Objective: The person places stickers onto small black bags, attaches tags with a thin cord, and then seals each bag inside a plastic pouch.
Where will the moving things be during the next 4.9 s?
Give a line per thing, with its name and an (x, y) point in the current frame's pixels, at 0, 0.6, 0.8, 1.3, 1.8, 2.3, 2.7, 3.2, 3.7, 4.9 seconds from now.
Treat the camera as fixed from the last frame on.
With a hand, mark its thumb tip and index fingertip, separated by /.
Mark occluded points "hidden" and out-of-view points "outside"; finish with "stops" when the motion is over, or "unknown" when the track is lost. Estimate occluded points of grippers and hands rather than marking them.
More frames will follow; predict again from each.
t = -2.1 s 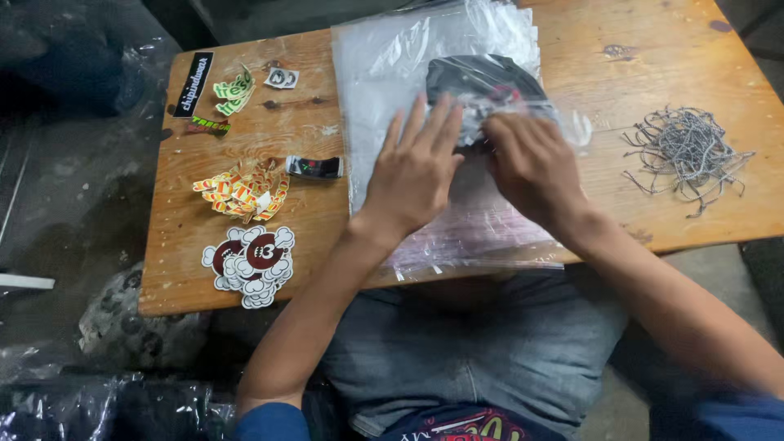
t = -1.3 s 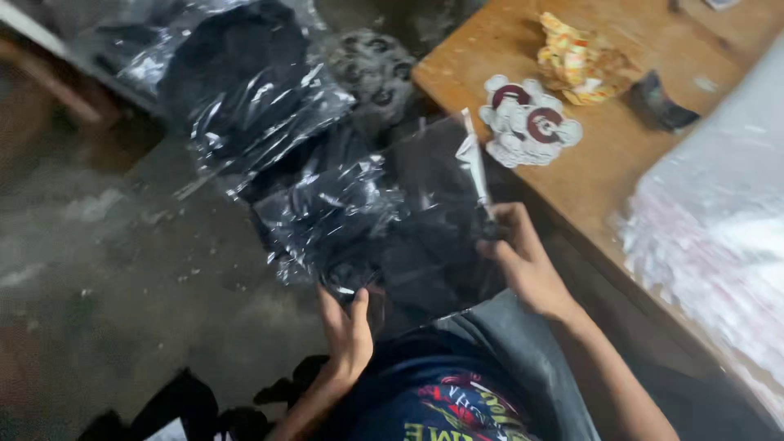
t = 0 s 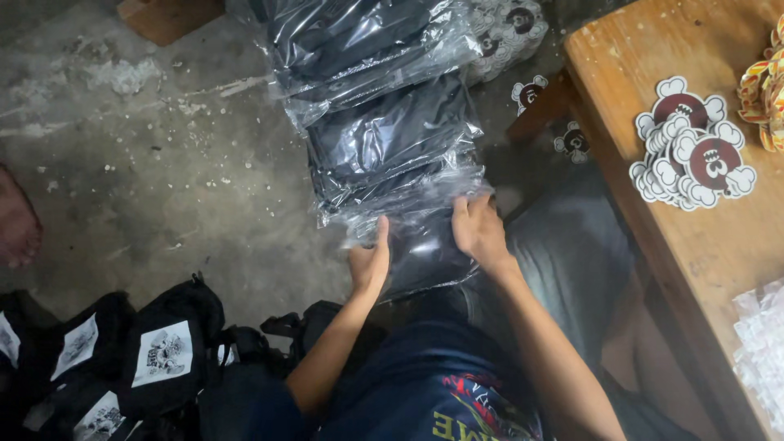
black bag sealed in clear plastic: (419, 249) (471, 257) (598, 334) stops
left hand: (390, 211)/(375, 240) (402, 212)/(364, 236) (404, 266)/(360, 282) outside outside outside outside outside outside outside
right hand: (462, 196)/(475, 207) (469, 221)/(471, 205) (511, 250)/(534, 224) outside outside outside outside outside outside outside

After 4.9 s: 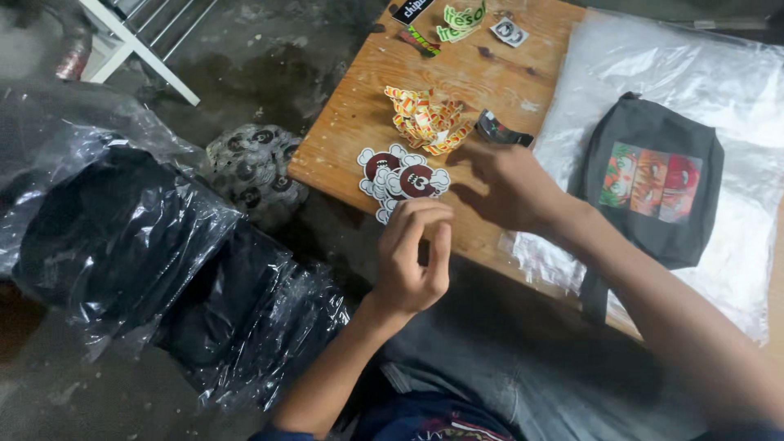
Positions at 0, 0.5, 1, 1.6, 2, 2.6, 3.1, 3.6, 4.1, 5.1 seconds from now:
thin gray cord: hidden hidden (654, 230) (687, 221) (690, 218) (704, 217) (698, 242) outside (650, 248) (661, 253)
maroon skull-and-crossbones tag: (418, 181) (432, 176) (645, 163) (724, 155) (733, 165) (771, 148) outside outside outside outside
left hand: (442, 223)/(455, 217) (395, 199)/(409, 197) (656, 155)/(664, 151) (713, 153)/(714, 148) (717, 166)/(716, 165) (718, 164)/(724, 161) (735, 188)/(754, 184) (693, 213)/(741, 210) (631, 279)/(618, 261) (640, 263)/(642, 272)
right hand: (456, 191)/(450, 165) (456, 180)/(458, 184) (704, 162)/(707, 151) (729, 174)/(733, 164) (734, 172)/(740, 174) (728, 173)/(745, 155) (751, 185)/(736, 182) outside (666, 284)/(654, 275) (688, 294)/(695, 274)

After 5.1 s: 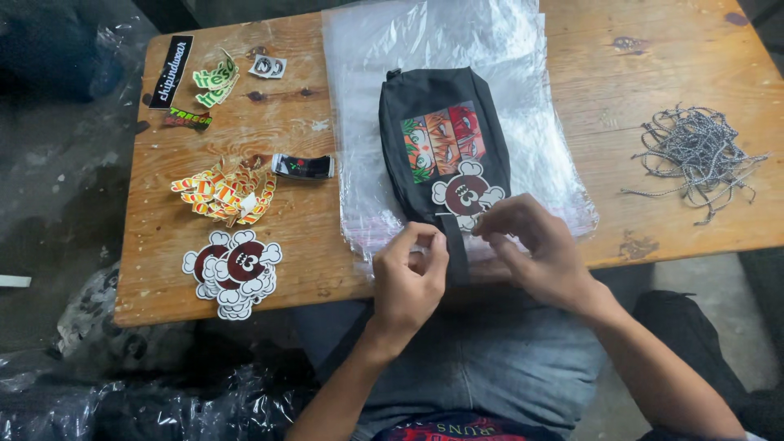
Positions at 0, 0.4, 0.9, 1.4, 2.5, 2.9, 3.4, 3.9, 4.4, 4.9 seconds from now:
thin gray cord: (451, 217) (439, 223) (465, 233) (478, 252) (471, 221) (475, 219) (468, 223) (459, 225) (465, 225) (468, 235)
maroon skull-and-crossbones tag: (467, 194) (467, 194) (467, 194) (467, 194) (493, 230) (502, 215) (486, 222) (477, 238) (481, 242) (497, 234)
left hand: (439, 236)/(446, 241) (416, 220)/(425, 222) (429, 221)/(437, 227) (435, 216)/(441, 220) (463, 226)/(468, 222) (469, 225)/(473, 222) (459, 228)/(463, 228) (450, 226)/(462, 217) (460, 234)/(468, 229) (456, 233)/(456, 243)
right hand: (492, 237)/(482, 221) (531, 258)/(498, 241) (526, 244)/(500, 236) (520, 237)/(501, 254) (475, 218)/(474, 205) (480, 222)/(476, 209) (480, 224)/(471, 225) (468, 214)/(463, 219) (468, 225)/(463, 228) (483, 226)/(484, 230)

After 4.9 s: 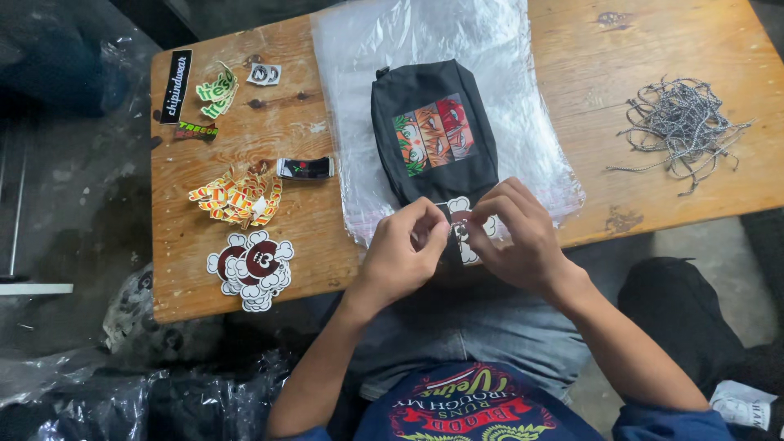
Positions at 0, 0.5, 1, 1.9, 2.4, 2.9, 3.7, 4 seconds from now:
thin gray cord: (456, 224) (455, 233) (451, 229) (449, 230) (446, 226) (443, 217) (450, 223) (430, 203)
maroon skull-and-crossbones tag: (469, 228) (464, 227) (458, 222) (457, 218) (455, 218) (462, 222) (467, 226) (468, 181)
left hand: (445, 223)/(446, 231) (451, 235)/(456, 239) (446, 231)/(448, 232) (443, 229)/(442, 233) (441, 219)/(447, 226) (431, 213)/(440, 221) (430, 220)/(433, 229) (395, 191)/(397, 189)
right hand: (468, 215)/(469, 219) (457, 228)/(458, 236) (462, 222)/(455, 231) (448, 228)/(447, 228) (443, 224)/(440, 217) (463, 207)/(460, 206) (482, 226)/(485, 201) (474, 155)/(479, 140)

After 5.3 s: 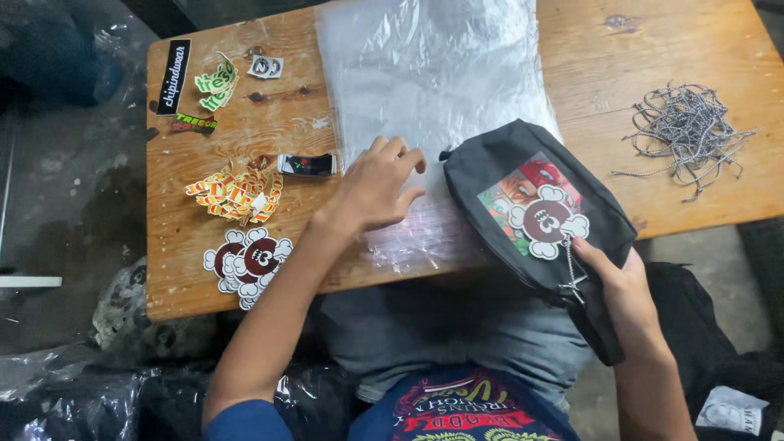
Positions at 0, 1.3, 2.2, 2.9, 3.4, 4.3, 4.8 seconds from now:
black zip bag with anime eyes print: (535, 211) (504, 129) (483, 93) (467, 113) stops
thin gray cord: (572, 276) (511, 184) hidden hidden hidden hidden hidden
maroon skull-and-crossbones tag: (548, 220) (501, 142) (482, 99) (463, 130) stops
small black rectangular sticker: (307, 164) (307, 164) (307, 164) (307, 164) (307, 164) (289, 171) (482, 120)
left hand: (422, 194)/(418, 171) (472, 181)/(487, 183) (388, 233)/(382, 209) (427, 264)/(388, 209) (454, 192)/(426, 138) (253, 258)/(255, 241) (451, 251)/(447, 200)
right hand: (576, 240)/(576, 222) (526, 165)/(532, 137) (505, 151)/(516, 149) (520, 240)/(523, 240) (472, 155)/(462, 109) (322, 188)/(309, 180) (495, 146)/(493, 118)

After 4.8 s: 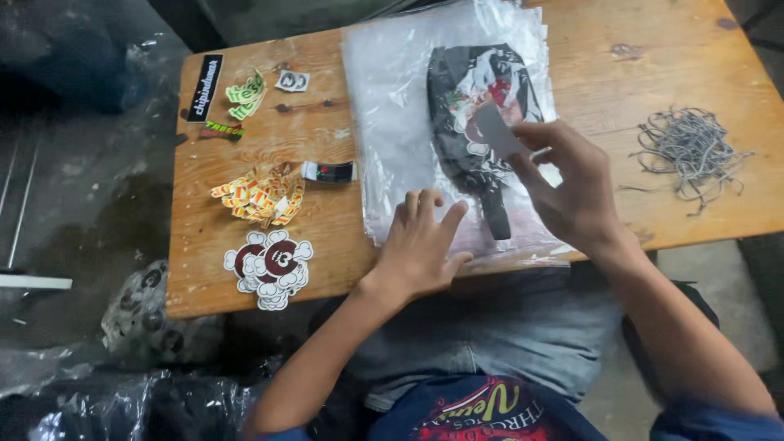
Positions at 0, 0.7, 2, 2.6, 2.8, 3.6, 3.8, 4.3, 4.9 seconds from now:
black zip bag with anime eyes print: (481, 116) (481, 116) (481, 116) (481, 116) (481, 116) (481, 116) (484, 129) (528, 79) (534, 104)
maroon skull-and-crossbones tag: (480, 127) (480, 127) (480, 127) (480, 127) (480, 127) (480, 127) (480, 145) hidden hidden
clear self-seal plastic pouch: (453, 135) (473, 127) (462, 161) (459, 137) (457, 123) (455, 115) (455, 115) (517, 66) (521, 79)
left hand: (464, 256)/(462, 206) (500, 164)/(499, 171) (380, 289)/(408, 234) (382, 235)/(407, 235) (382, 186)/(390, 213) (446, 213)/(472, 179) (453, 202)/(468, 168) (393, 163)/(368, 129) (428, 117)/(391, 82)
right hand: (509, 155)/(508, 129) (500, 187)/(511, 156) (595, 260)/(583, 241) (563, 212)/(541, 215) (562, 167)/(550, 191) (511, 202)/(525, 163) (483, 193)/(470, 170) (655, 23)/(647, 38) (681, 91)/(684, 127)

